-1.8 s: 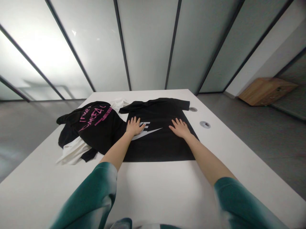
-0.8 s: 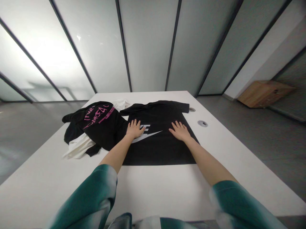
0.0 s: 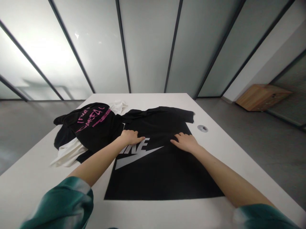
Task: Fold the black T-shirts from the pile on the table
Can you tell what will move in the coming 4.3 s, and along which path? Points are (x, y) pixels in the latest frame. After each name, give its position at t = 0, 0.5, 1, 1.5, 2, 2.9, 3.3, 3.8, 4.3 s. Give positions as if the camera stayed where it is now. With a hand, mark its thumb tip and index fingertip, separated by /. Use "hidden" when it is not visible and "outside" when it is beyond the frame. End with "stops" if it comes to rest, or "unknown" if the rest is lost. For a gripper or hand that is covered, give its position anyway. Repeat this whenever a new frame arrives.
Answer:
black Nike T-shirt: (158, 142) (157, 146) (157, 151) (157, 147) (158, 147) (158, 148) (159, 147) (159, 146) (157, 143)
left hand: (145, 137)/(137, 132) (149, 118)/(146, 113) (147, 119)/(142, 115) (143, 119)/(141, 115) (141, 120)/(137, 115) (147, 125)/(144, 121) (147, 125)/(144, 121) (148, 125)/(144, 120) (146, 123)/(143, 118)
right hand: (170, 138)/(175, 135) (165, 122)/(168, 118) (168, 124)/(172, 119) (171, 120)/(175, 117) (183, 117)/(183, 115) (188, 114)/(187, 111) (166, 121)/(164, 118) (166, 122)/(169, 118) (166, 127)/(169, 122)

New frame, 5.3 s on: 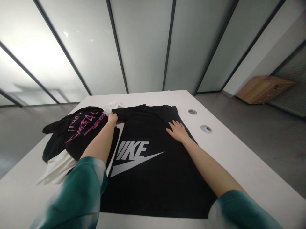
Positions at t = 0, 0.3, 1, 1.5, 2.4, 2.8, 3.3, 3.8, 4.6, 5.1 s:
black Nike T-shirt: hidden hidden (157, 148) (157, 147) (158, 148) (157, 148) (157, 143) (158, 140) (157, 134) (157, 133)

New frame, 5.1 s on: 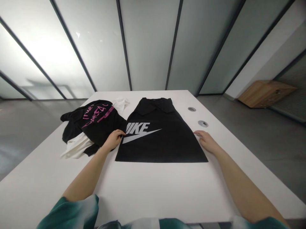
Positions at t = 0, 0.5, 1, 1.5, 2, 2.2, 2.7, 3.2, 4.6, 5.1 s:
black Nike T-shirt: (159, 125) (160, 126) (160, 126) (159, 131) (157, 124) (157, 126) (160, 134) (157, 122) stops
left hand: (119, 138)/(126, 135) (121, 148)/(129, 135) (122, 142)/(133, 138) (128, 137)/(128, 139) (135, 123)/(134, 119) (136, 126)/(134, 121) (131, 122)/(130, 123) (133, 107)/(129, 103) (147, 130)/(143, 123) (160, 141)/(159, 136)
right hand: (199, 139)/(192, 133) (197, 149)/(190, 139) (191, 142)/(188, 142) (191, 138)/(199, 143) (178, 125)/(177, 121) (180, 128)/(177, 124) (192, 126)/(189, 125) (179, 104)/(182, 100) (158, 128)/(163, 121) (165, 122)/(165, 120)

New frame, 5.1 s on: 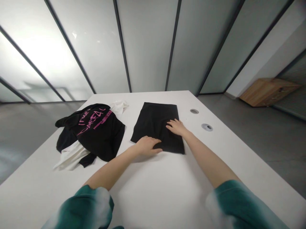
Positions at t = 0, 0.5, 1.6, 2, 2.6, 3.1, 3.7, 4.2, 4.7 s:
black Nike T-shirt: (159, 124) (160, 126) (161, 129) (160, 121) (154, 124) (156, 127) (155, 127) (149, 123) (155, 129)
left hand: (162, 149)/(161, 142) (144, 121)/(140, 120) (144, 122)/(146, 116) (142, 110)/(143, 109) (138, 137)/(138, 136) (142, 132)/(139, 125) (141, 135)/(140, 126) (146, 133)/(145, 131) (143, 132)/(141, 128)
right hand: (167, 126)/(166, 123) (177, 122)/(180, 123) (182, 118)/(179, 114) (181, 108)/(179, 106) (179, 135)/(175, 133) (175, 128)/(176, 125) (166, 136)/(166, 132) (171, 129)/(169, 125) (168, 130)/(169, 130)

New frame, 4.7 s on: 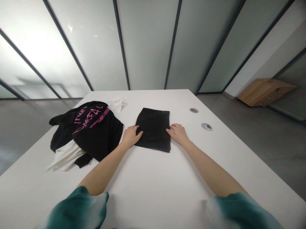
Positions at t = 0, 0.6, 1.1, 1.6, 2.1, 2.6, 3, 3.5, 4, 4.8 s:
left hand: (141, 131)/(139, 127) (141, 131)/(141, 123) (139, 130)/(136, 126) (142, 130)/(142, 126) (142, 132)/(137, 126) (145, 127)/(141, 119) (144, 113)/(145, 108) (141, 130)/(141, 124) (139, 130)/(141, 124) (137, 124)/(136, 121)
right hand: (167, 129)/(168, 129) (168, 130)/(167, 124) (168, 129)/(169, 127) (167, 128)/(167, 127) (170, 128)/(167, 125) (171, 129)/(168, 125) (172, 114)/(171, 110) (171, 127)/(171, 124) (169, 130)/(169, 122) (167, 137)/(159, 133)

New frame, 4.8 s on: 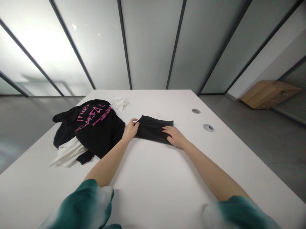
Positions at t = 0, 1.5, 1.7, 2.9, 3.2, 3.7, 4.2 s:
black Nike T-shirt: (154, 129) (163, 123) (168, 122) (205, 119) stops
left hand: (139, 123)/(138, 120) (145, 127)/(143, 120) (144, 128)/(142, 121) (143, 129)/(142, 125) stops
right hand: (168, 137)/(160, 133) (168, 130)/(171, 126) (165, 134)/(164, 126) (199, 127)/(198, 123) (194, 126)/(197, 122) (193, 126)/(194, 122) (184, 125)/(185, 119)

